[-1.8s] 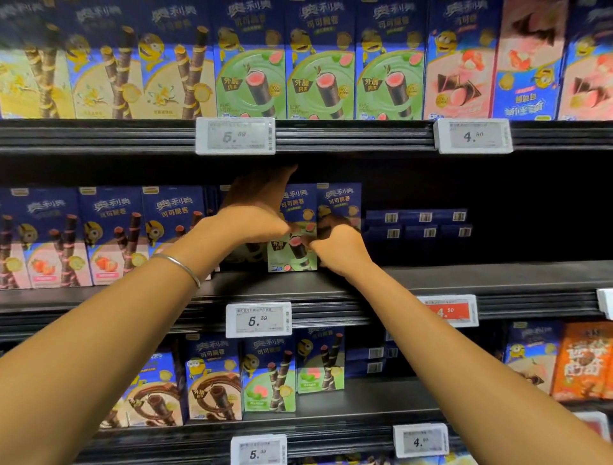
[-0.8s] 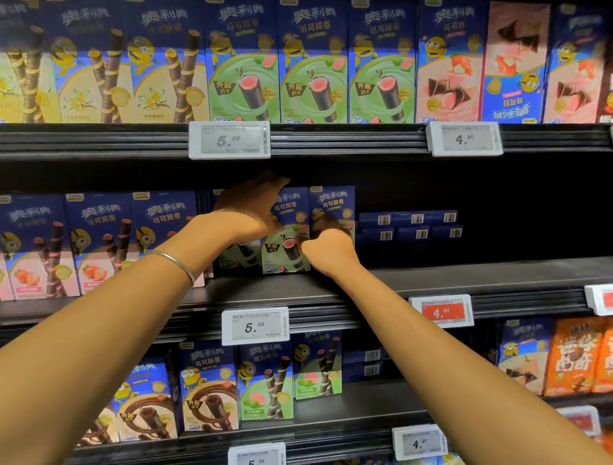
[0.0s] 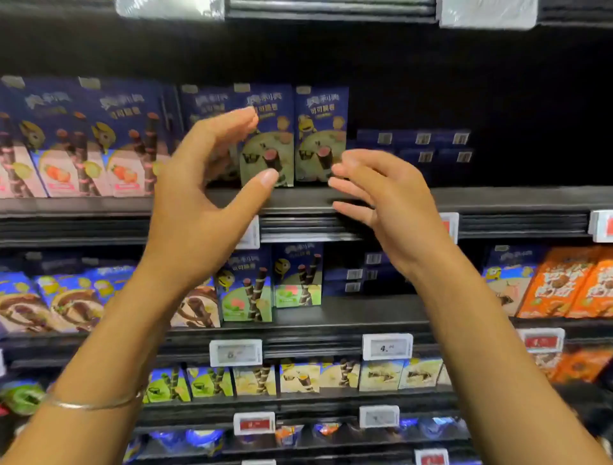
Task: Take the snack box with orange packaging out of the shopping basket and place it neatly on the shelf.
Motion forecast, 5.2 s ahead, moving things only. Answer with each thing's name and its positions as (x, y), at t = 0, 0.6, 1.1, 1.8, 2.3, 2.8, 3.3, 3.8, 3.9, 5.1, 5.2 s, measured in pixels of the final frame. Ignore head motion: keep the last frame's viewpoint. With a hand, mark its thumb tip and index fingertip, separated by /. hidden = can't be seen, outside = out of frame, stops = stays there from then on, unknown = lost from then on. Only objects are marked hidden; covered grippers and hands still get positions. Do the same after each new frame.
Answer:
left hand: (269, 176)/(251, 123) outside outside outside outside outside outside outside outside outside outside
right hand: (344, 162)/(338, 158) outside outside outside outside outside outside outside outside outside outside

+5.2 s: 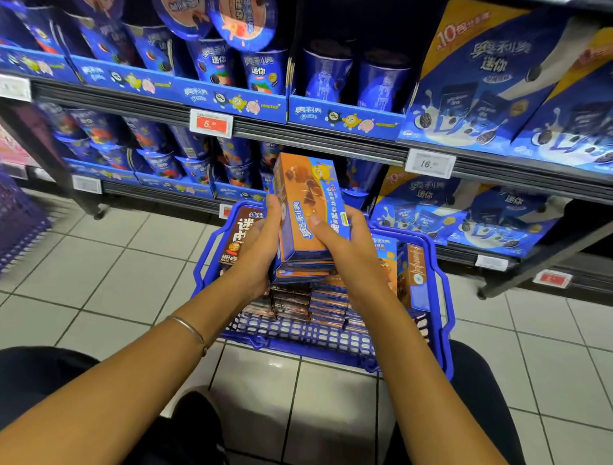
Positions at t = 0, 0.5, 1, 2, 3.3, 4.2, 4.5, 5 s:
orange and blue snack box: (312, 205) (316, 200) (312, 217) (323, 218) (266, 167) hidden hidden hidden
orange and blue snack box: (416, 277) (416, 277) (416, 277) (421, 255) (316, 121) hidden hidden hidden
left hand: (278, 194)/(308, 211) (281, 190)/(314, 209) (309, 203)/(330, 218) (323, 213)/(332, 217) (279, 106)/(294, 148) unknown
right hand: (310, 217)/(322, 207) (323, 209)/(327, 198) (318, 227)/(328, 209) (418, 273)/(433, 256) (331, 130)/(325, 133) unknown

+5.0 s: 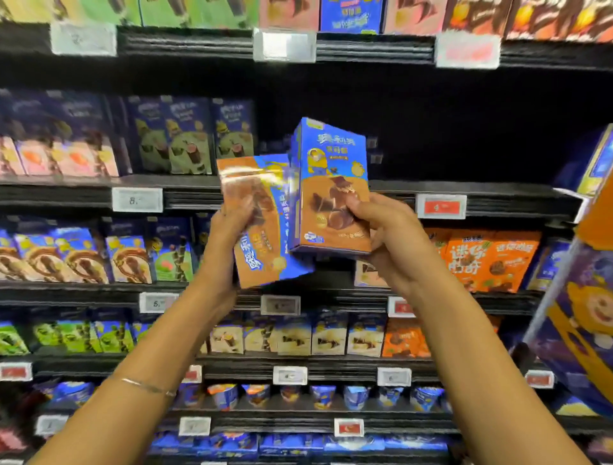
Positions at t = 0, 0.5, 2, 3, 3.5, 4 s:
orange and blue snack box: (263, 220) (209, 130) (243, 117) (326, 136) (315, 136) (315, 132)
orange and blue snack box: (331, 187) (307, 124) hidden (286, 129) stops
left hand: (257, 204)/(270, 203) (200, 123)/(224, 122) (219, 93)/(249, 101) (238, 97)/(235, 121) (237, 97)/(233, 121) (232, 104)/(229, 124)
right hand: (345, 204)/(335, 206) (315, 139)/(323, 137) (263, 114)/(264, 121) (335, 139)/(337, 141) (311, 137)/(330, 133) (293, 139)/(338, 120)

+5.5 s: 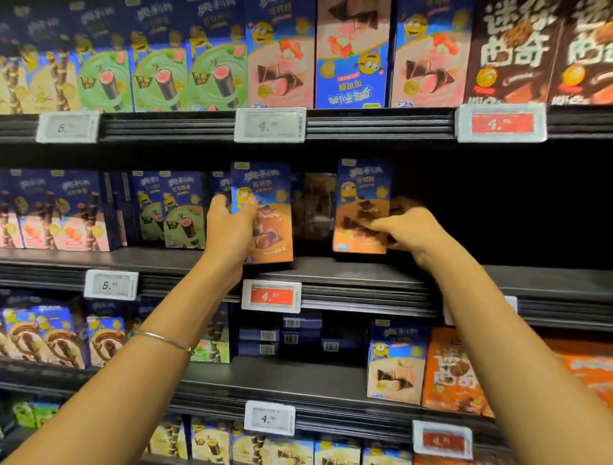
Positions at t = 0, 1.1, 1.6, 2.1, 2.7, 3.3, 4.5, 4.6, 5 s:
orange and blue snack box: (262, 213) (283, 215) (335, 196) (421, 210) (408, 208) stops
orange and blue snack box: (362, 206) (365, 207) (378, 200) (378, 200) (378, 200) (378, 200) (378, 200) (378, 200) (369, 204)
left hand: (250, 197)/(247, 200) (268, 201)/(264, 206) (319, 200)/(321, 192) (349, 206)/(343, 153) (342, 214)/(347, 159) (338, 215)/(329, 166) (335, 200)/(322, 173) (331, 207)/(324, 183) (360, 238)/(356, 234)
right hand: (362, 226)/(369, 219) (360, 216)/(371, 208) (342, 199)/(347, 189) (418, 209)/(428, 199) (410, 205)/(417, 202) (406, 206)/(413, 200) (390, 209)/(414, 200) (392, 212)/(425, 202) (368, 235)/(368, 222)

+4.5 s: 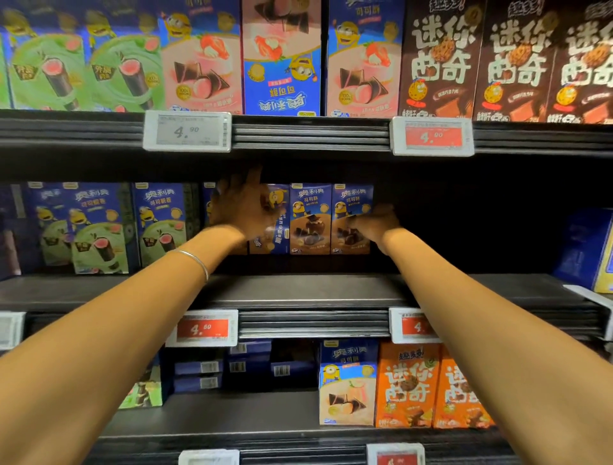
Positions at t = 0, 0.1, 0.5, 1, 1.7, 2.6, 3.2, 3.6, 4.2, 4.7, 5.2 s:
left hand: (280, 213)/(266, 184) (276, 220)/(268, 195) (307, 252)/(304, 248) (304, 245)/(297, 255) outside outside outside outside outside outside outside
right hand: (337, 221)/(360, 210) (340, 224)/(371, 212) (316, 248)/(316, 235) (314, 239)/(313, 242) outside outside outside outside outside outside outside

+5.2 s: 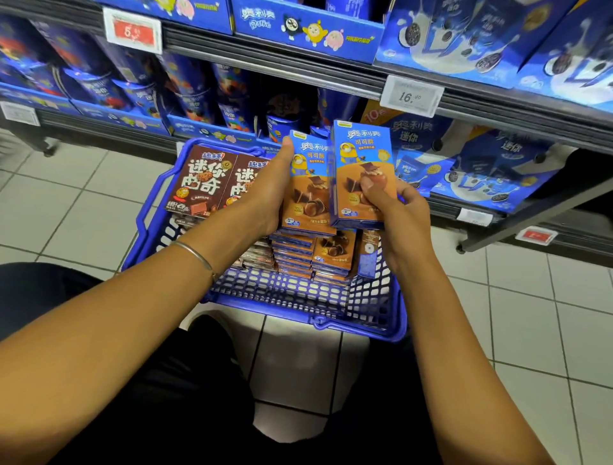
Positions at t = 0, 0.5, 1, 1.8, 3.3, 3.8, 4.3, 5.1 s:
orange and blue snack box: (364, 174) (331, 173) (325, 167) (329, 171) hidden hidden hidden hidden
orange and blue snack box: (369, 254) (369, 244) (370, 237) (366, 234) (343, 159) (334, 149) (284, 129) (277, 156)
orange and blue snack box: (298, 220) (298, 220) (298, 220) (298, 220) (298, 220) (298, 220) (295, 219) (350, 131)
left hand: (289, 138)/(321, 163) (329, 151)/(341, 169) (328, 156)/(324, 166) (332, 157)/(338, 171) (302, 128)/(315, 171) (320, 113)/(323, 143) (279, 120)/(292, 125) (280, 147)/(250, 151)
right hand: (361, 184)/(370, 183) (324, 181)/(342, 179) (354, 224)/(357, 233) (343, 269)/(355, 229) (358, 177)/(348, 160) (350, 167)/(345, 148) (298, 214)/(318, 227) (359, 164)/(366, 144)

